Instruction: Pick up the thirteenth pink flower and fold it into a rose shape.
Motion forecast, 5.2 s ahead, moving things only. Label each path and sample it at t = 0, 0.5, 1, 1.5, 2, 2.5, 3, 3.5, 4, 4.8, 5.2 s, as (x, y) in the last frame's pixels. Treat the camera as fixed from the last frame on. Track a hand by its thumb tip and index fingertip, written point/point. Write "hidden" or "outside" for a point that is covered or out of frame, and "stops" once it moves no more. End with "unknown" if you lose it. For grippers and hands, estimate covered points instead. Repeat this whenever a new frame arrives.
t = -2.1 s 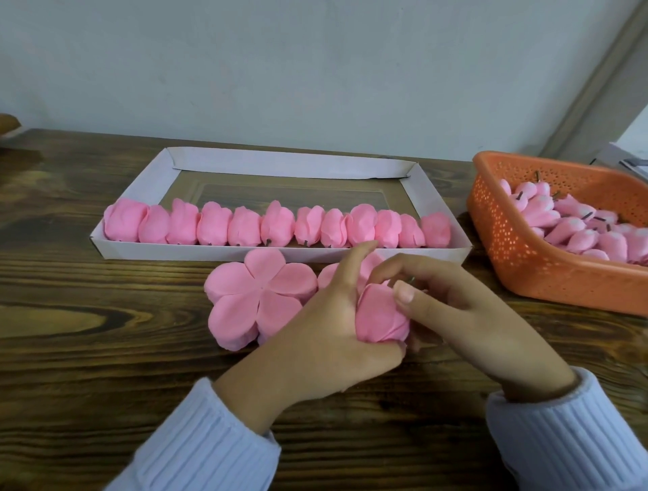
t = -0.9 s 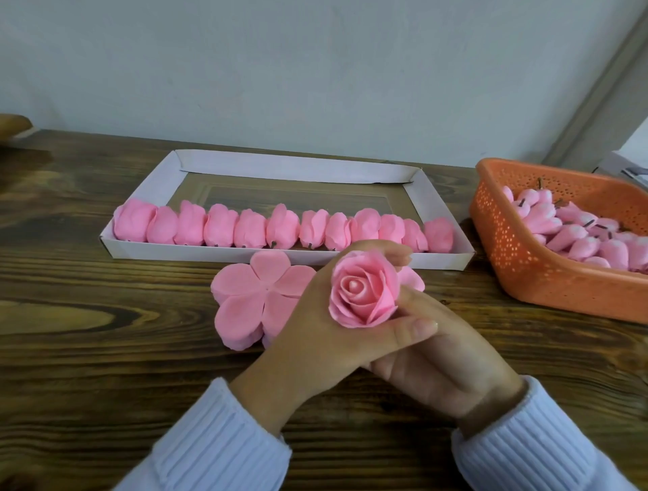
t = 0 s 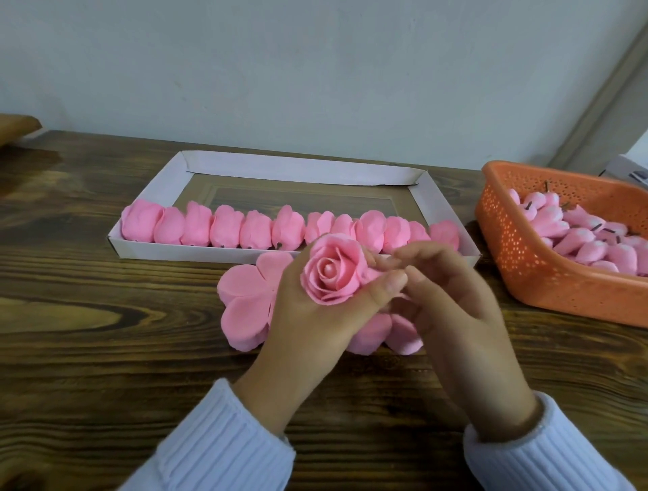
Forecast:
pink foam rose: (334, 269) (362, 277) (360, 273) (362, 277) (363, 278) (367, 280) (361, 284) (356, 287) (343, 281) (361, 293) (343, 283)
left hand: (403, 280)/(387, 265) (402, 302)/(387, 260) (399, 292)/(376, 250) (397, 307)/(386, 265) (401, 308)/(399, 258) (408, 309)/(398, 267) (419, 298)/(398, 277) (419, 309)/(401, 289) (397, 290)/(392, 287) (423, 311)/(425, 275) (411, 281)/(399, 277)
right hand: (397, 273)/(385, 260) (395, 289)/(380, 279) (389, 287)/(383, 277) (379, 290)/(383, 285) (378, 289)/(379, 285) (393, 303)/(379, 293) (397, 284)/(386, 280) (387, 290)/(368, 316) (365, 300)/(361, 331) (372, 290)/(328, 276) (381, 283)/(351, 266)

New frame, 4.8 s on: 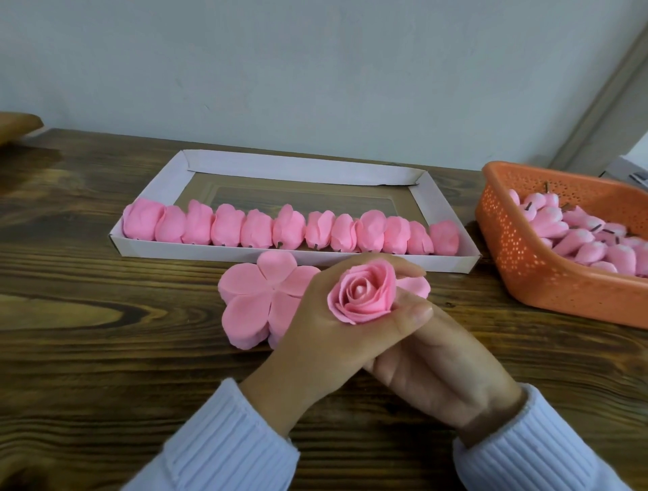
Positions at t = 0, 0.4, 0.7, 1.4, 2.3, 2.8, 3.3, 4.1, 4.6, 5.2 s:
pink foam rose: (361, 292) (344, 282) (356, 282) (361, 284) (363, 284) (345, 285) (331, 278) (358, 292) (356, 293) (352, 297)
left hand: (423, 310)/(425, 274) (411, 280)/(399, 276) (418, 300)/(392, 279) (407, 302)/(395, 276) (400, 299)/(392, 279) (401, 280)/(394, 276) (388, 269)/(381, 279) (420, 301)/(424, 289) (414, 292)/(433, 293) (419, 303)/(425, 281)
right hand: (373, 288)/(329, 275) (382, 281)/(351, 265) (395, 288)/(390, 274) (391, 284)/(382, 275) (402, 293)/(386, 290) (379, 281)/(363, 307) (370, 295)/(352, 311) (367, 289)/(329, 283) (363, 283)/(333, 290) (368, 302)/(327, 282)

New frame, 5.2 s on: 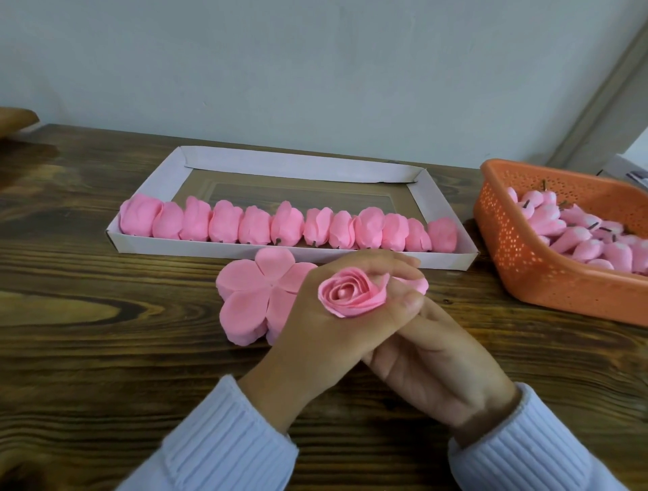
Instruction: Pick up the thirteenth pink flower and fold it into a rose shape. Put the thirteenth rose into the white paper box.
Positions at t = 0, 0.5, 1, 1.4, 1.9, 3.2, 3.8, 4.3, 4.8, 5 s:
pink foam rose: (350, 293) (354, 291) (350, 287) (350, 286) (345, 284) (369, 265) (361, 256) (203, 143) (173, 187) (172, 194)
left hand: (417, 298)/(423, 276) (415, 289)/(423, 275) (416, 287)/(428, 274) (415, 283)/(427, 276) (406, 281)/(414, 268) (399, 272)/(394, 254) (374, 246)/(377, 237) (218, 139)/(219, 163) (174, 184)/(164, 201) (174, 187)/(168, 200)
right hand: (366, 298)/(325, 278) (364, 297)/(327, 279) (367, 297)/(326, 283) (365, 289)/(330, 295) (364, 302)/(324, 283) (383, 275)/(369, 253) (368, 287)/(381, 263) (380, 284)/(398, 248) (380, 288)/(380, 267) (376, 290)/(377, 267)

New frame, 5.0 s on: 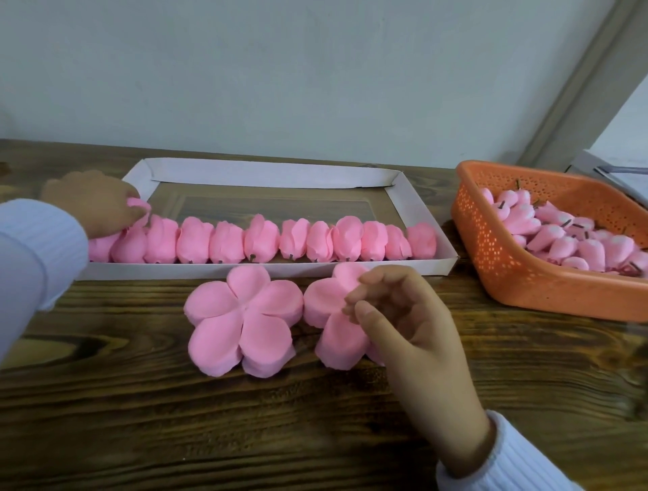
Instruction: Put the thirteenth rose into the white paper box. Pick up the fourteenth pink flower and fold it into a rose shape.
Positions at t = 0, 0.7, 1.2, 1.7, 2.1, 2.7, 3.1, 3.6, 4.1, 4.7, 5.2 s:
pink foam rose: (137, 211) (112, 211) stops
pink five-petal foam sheet: (342, 303) (342, 303) (342, 303) (363, 314) (364, 308) (366, 296) (352, 295) (328, 311) (353, 323) (352, 307) (357, 311)
pink foam bud with stem: hidden hidden hidden hidden hidden hidden (559, 181) (391, 257) (386, 276) (388, 269) (426, 267)
left hand: (139, 202)/(134, 216) (181, 87)/(193, 101) (374, 330)/(374, 326) (379, 346)/(377, 335) (356, 338)/(376, 335) (338, 303)/(337, 308) (333, 275)/(333, 272) (324, 278)/(308, 274) (334, 287)/(307, 253) (365, 307)/(368, 277) (339, 306)/(342, 301)
right hand: (355, 308)/(354, 285) (376, 297)/(376, 288) (398, 290)/(402, 275) (560, 215)/(564, 207) (552, 263)/(539, 253) (528, 257)/(527, 259) (545, 178)/(565, 190) (401, 258)/(361, 267) (394, 272)/(348, 277) (399, 276)/(365, 265) (405, 280)/(399, 271)

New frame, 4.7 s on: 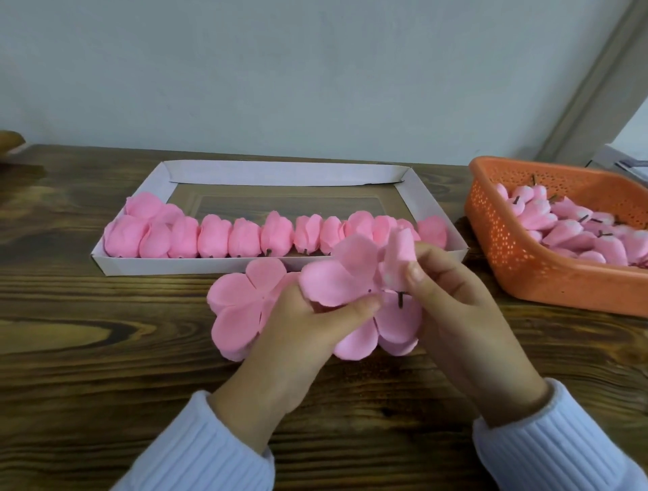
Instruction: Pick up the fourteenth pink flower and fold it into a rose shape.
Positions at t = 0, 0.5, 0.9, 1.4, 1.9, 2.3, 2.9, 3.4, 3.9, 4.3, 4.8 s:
pink five-petal foam sheet: (364, 292) (368, 298) (361, 297) (354, 293) (345, 286) (336, 282) (385, 283) (385, 313) (398, 339) (394, 348) (372, 349)
pink foam bud with stem: (399, 259) (436, 258) (408, 274) (388, 291) (380, 295) (373, 300) hidden hidden hidden hidden hidden
left hand: (377, 297)/(381, 269) (352, 298)/(355, 293) (344, 293)/(352, 296) (351, 278)/(368, 266) (341, 280)/(350, 292) (332, 263)/(352, 267) (398, 289)/(378, 213) (362, 264)/(404, 258) (415, 305)/(430, 295) (414, 314)/(448, 296) (381, 271)/(392, 318)
right hand: (409, 265)/(377, 257) (415, 269)/(410, 262) (388, 279)/(394, 264) (372, 299)/(375, 276) (369, 298)/(373, 275) (365, 298)/(364, 278) (381, 306)/(382, 276) (354, 339)/(364, 257) (357, 345)/(386, 225) (347, 374)/(348, 259) (364, 342)/(347, 272)

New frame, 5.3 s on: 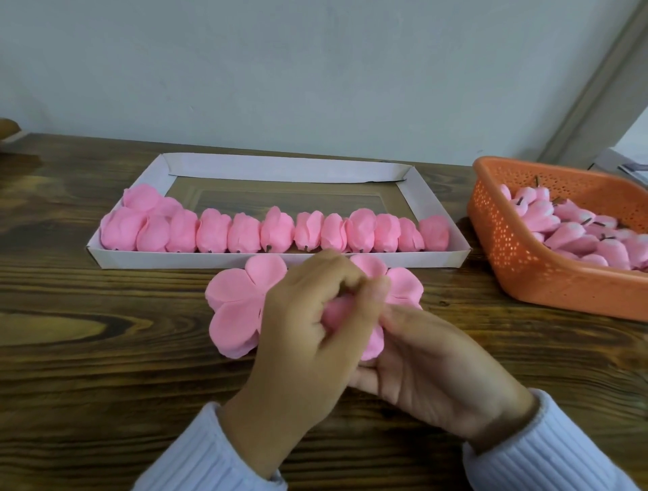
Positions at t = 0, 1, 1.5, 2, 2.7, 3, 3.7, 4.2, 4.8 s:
pink five-petal foam sheet: (354, 324) (378, 316) (393, 311) (406, 317) (454, 289) stops
pink foam bud with stem: hidden (379, 315) (395, 310) (408, 315) (455, 287) stops
left hand: (374, 270)/(356, 308) (404, 331)/(413, 243) (399, 326)/(404, 259) (408, 339)/(447, 281) (228, 262)/(233, 252) (234, 267)/(239, 256) (227, 262)/(224, 270) (235, 263)/(225, 270) (220, 268)/(229, 256)
right hand: (364, 301)/(315, 304) (348, 338)/(343, 271) (354, 315)/(345, 296) (360, 344)/(351, 309) (396, 287)/(421, 310) stops

